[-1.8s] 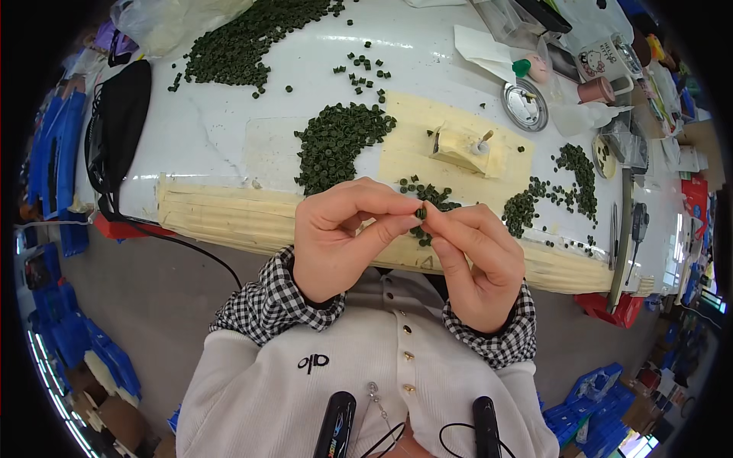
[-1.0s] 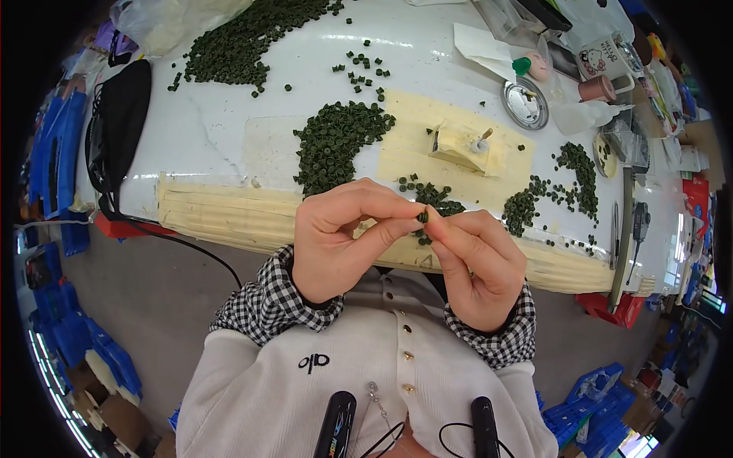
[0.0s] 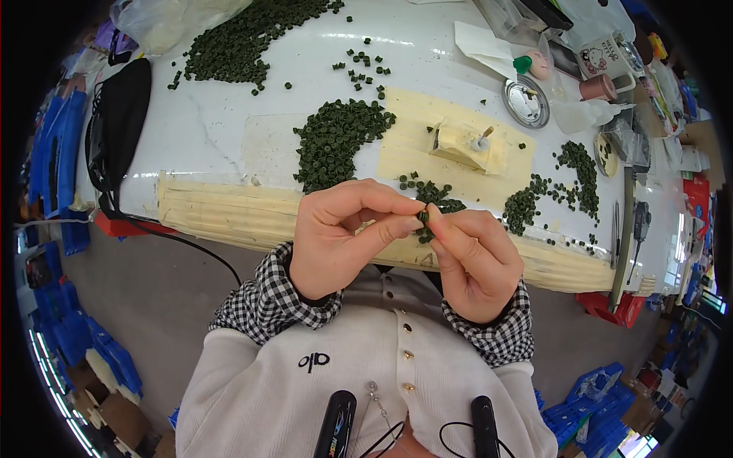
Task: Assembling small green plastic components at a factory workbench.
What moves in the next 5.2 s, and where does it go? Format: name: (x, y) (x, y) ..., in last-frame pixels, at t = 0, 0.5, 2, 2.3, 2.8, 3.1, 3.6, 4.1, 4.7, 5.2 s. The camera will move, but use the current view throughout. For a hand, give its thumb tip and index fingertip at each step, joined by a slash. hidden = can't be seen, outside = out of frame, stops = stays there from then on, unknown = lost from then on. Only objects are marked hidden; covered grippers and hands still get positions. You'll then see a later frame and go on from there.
small green plastic insert: hidden (498, 221) (453, 216) (453, 216) (457, 212) (447, 212) (439, 215) (434, 209) stops
left hand: (405, 228)/(414, 209) (397, 216)/(406, 204) (420, 226)/(433, 205) (420, 231)/(430, 208) (415, 225)/(421, 208) (417, 234)/(428, 212) (418, 232)/(422, 206) (415, 222)/(418, 206) (410, 219)/(415, 199) (409, 217)/(419, 202)
right hand: (435, 238)/(434, 207) (505, 229)/(512, 222) (458, 227)/(452, 206) (454, 226)/(447, 207) (454, 224)/(454, 206) (446, 223)/(444, 202) (438, 226)/(442, 206) (432, 231)/(439, 200) (432, 235)/(434, 201) (435, 238)/(431, 209)

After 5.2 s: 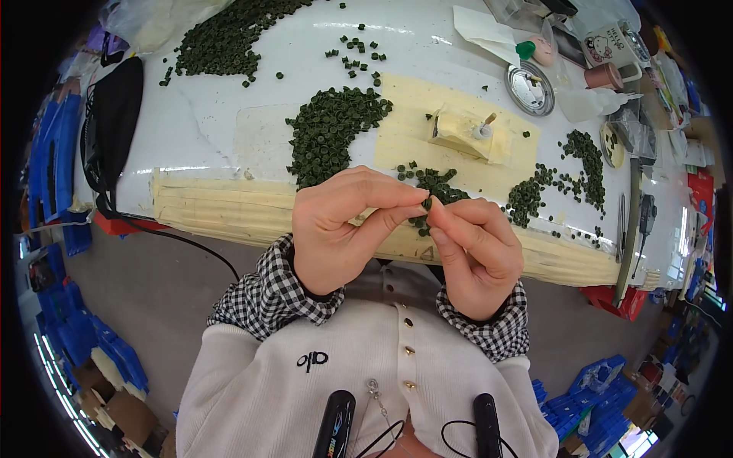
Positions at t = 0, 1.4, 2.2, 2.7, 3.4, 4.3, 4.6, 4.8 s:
wood-handled glue needle: (489, 119) (521, 195) (471, 201) (496, 121) (488, 120) stops
small green plastic housing: (426, 204) (426, 201) (430, 210) (420, 199) (413, 194) (418, 198) (418, 199) (413, 205)
left hand: (408, 209)/(419, 194) (404, 210)/(414, 195) (407, 220)/(418, 205) (402, 209)/(410, 193) (391, 203)/(404, 186) (400, 207)/(409, 188) (396, 208)/(407, 192) (395, 214)/(400, 203)
right hand: (436, 232)/(431, 201) (527, 173)/(532, 171) (476, 190)/(483, 180) (504, 123)/(509, 109) (432, 225)/(422, 188) (436, 228)/(426, 191) (433, 231)/(423, 196) (453, 227)/(455, 198)

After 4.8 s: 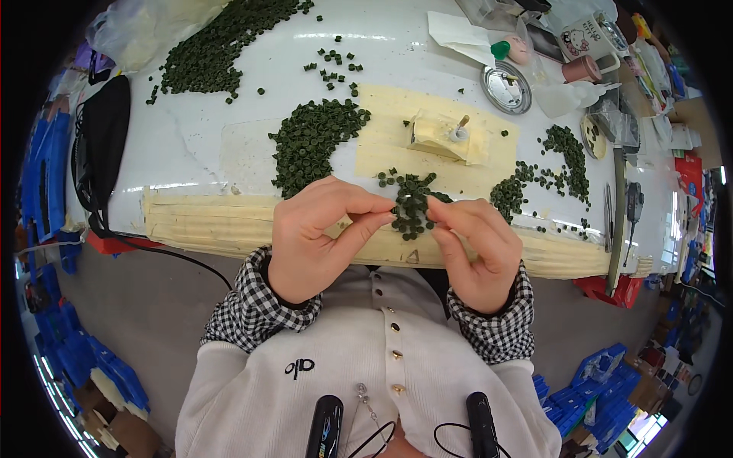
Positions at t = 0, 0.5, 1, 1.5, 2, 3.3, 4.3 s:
small green plastic insert: hidden hidden (455, 217) (431, 220) (438, 213) (407, 205) (409, 200)
left hand: (378, 220)/(382, 209) (366, 199)/(368, 186) (330, 208)/(331, 198) (390, 225)/(400, 204) (389, 223)/(399, 201) (390, 217)/(397, 198) (382, 211)/(394, 194)
right hand: (436, 229)/(436, 201) (491, 212)/(497, 204) (459, 226)/(464, 214) (436, 226)/(424, 211) (437, 224)/(436, 206) (409, 232)/(408, 195) (412, 232)/(411, 200)

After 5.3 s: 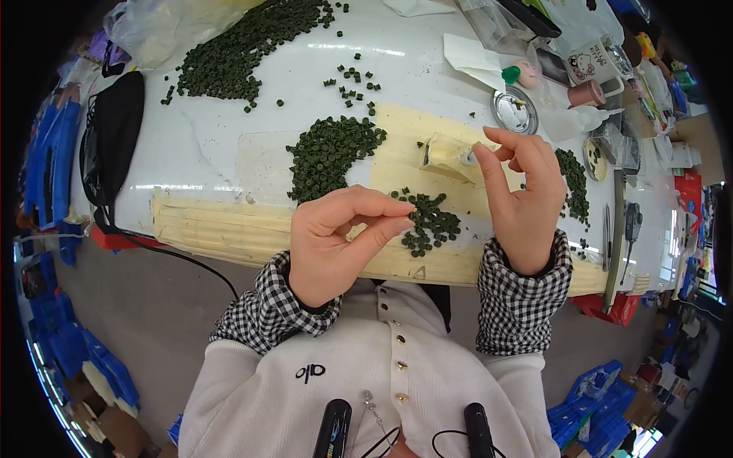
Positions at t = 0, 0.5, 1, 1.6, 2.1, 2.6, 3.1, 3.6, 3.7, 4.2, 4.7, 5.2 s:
wood-handled glue needle: (478, 147) (483, 214) (459, 222) (484, 151) (478, 149) stops
left hand: (396, 227)/(403, 213) (402, 235)/(411, 217) (403, 237)/(413, 221) (396, 226)/(403, 212) (398, 228)/(404, 211) (393, 230)/(407, 217) (397, 237)/(407, 221) (396, 238)/(409, 221) (396, 237)/(406, 222) (390, 230)/(393, 217) (326, 200)/(329, 188) (366, 213)/(366, 206)
right hand: (488, 150)/(493, 134) (488, 208)/(494, 199) (466, 222)/(464, 209) (495, 150)/(501, 141) (428, 244)/(425, 212) (427, 246)/(418, 219) (432, 250)/(423, 226) (431, 251)/(421, 224) (429, 250)/(420, 223) (501, 231)/(507, 222) (494, 234)/(500, 227) (490, 235)/(498, 230)

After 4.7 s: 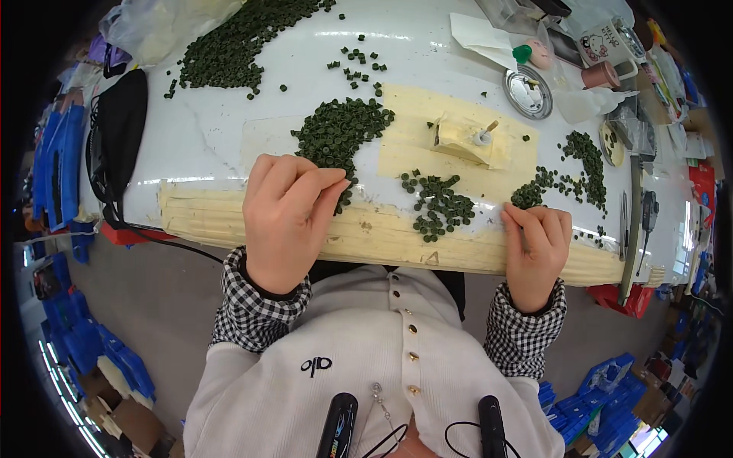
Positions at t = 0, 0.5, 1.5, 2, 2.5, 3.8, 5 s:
small green plastic insert: hidden (505, 214) (434, 221) (436, 221) (431, 219) (433, 219) (439, 223)
left hand: (333, 185)/(335, 172) (375, 196)/(374, 189) (411, 227)/(422, 214) (417, 230)/(424, 217) (414, 218)/(423, 213) (415, 229)/(423, 212) (420, 233)/(427, 215)
right hand: (510, 218)/(516, 211) (505, 219)/(514, 214) (435, 232)/(439, 214) (435, 233)/(440, 219) (430, 243)/(431, 221) (436, 235)/(435, 215) (442, 229)/(445, 214)

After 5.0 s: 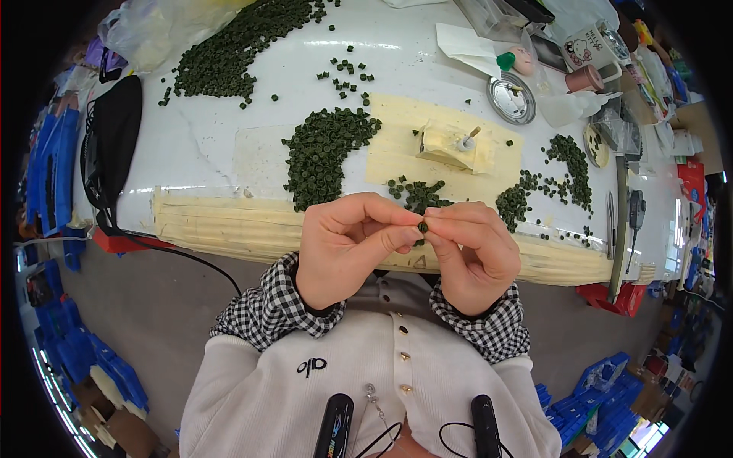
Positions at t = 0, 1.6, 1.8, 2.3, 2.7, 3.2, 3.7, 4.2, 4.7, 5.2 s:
wood-handled glue needle: (472, 135) (471, 199) (473, 197) (476, 136) stops
small green plastic housing: (423, 227) (427, 205) (428, 205) (420, 196) (418, 196) (425, 205) (418, 204) (391, 222) (381, 254) (400, 260)
left hand: (407, 236)/(414, 220) (414, 212)/(419, 198) (414, 214)/(420, 196) (408, 205)/(413, 186) (403, 207)/(409, 188) (409, 213)/(418, 198) (404, 213)/(410, 198) (375, 228)/(381, 213) (366, 261)/(371, 245) (380, 264)/(388, 252)
right hand: (428, 233)/(431, 217) (466, 192)/(469, 186) (475, 192)/(476, 181) (479, 135)/(491, 131) (448, 222)/(446, 190) (437, 235)/(431, 202) (435, 235)/(431, 201) (413, 252)/(404, 222) (404, 287)/(392, 260) (415, 291)/(407, 265)

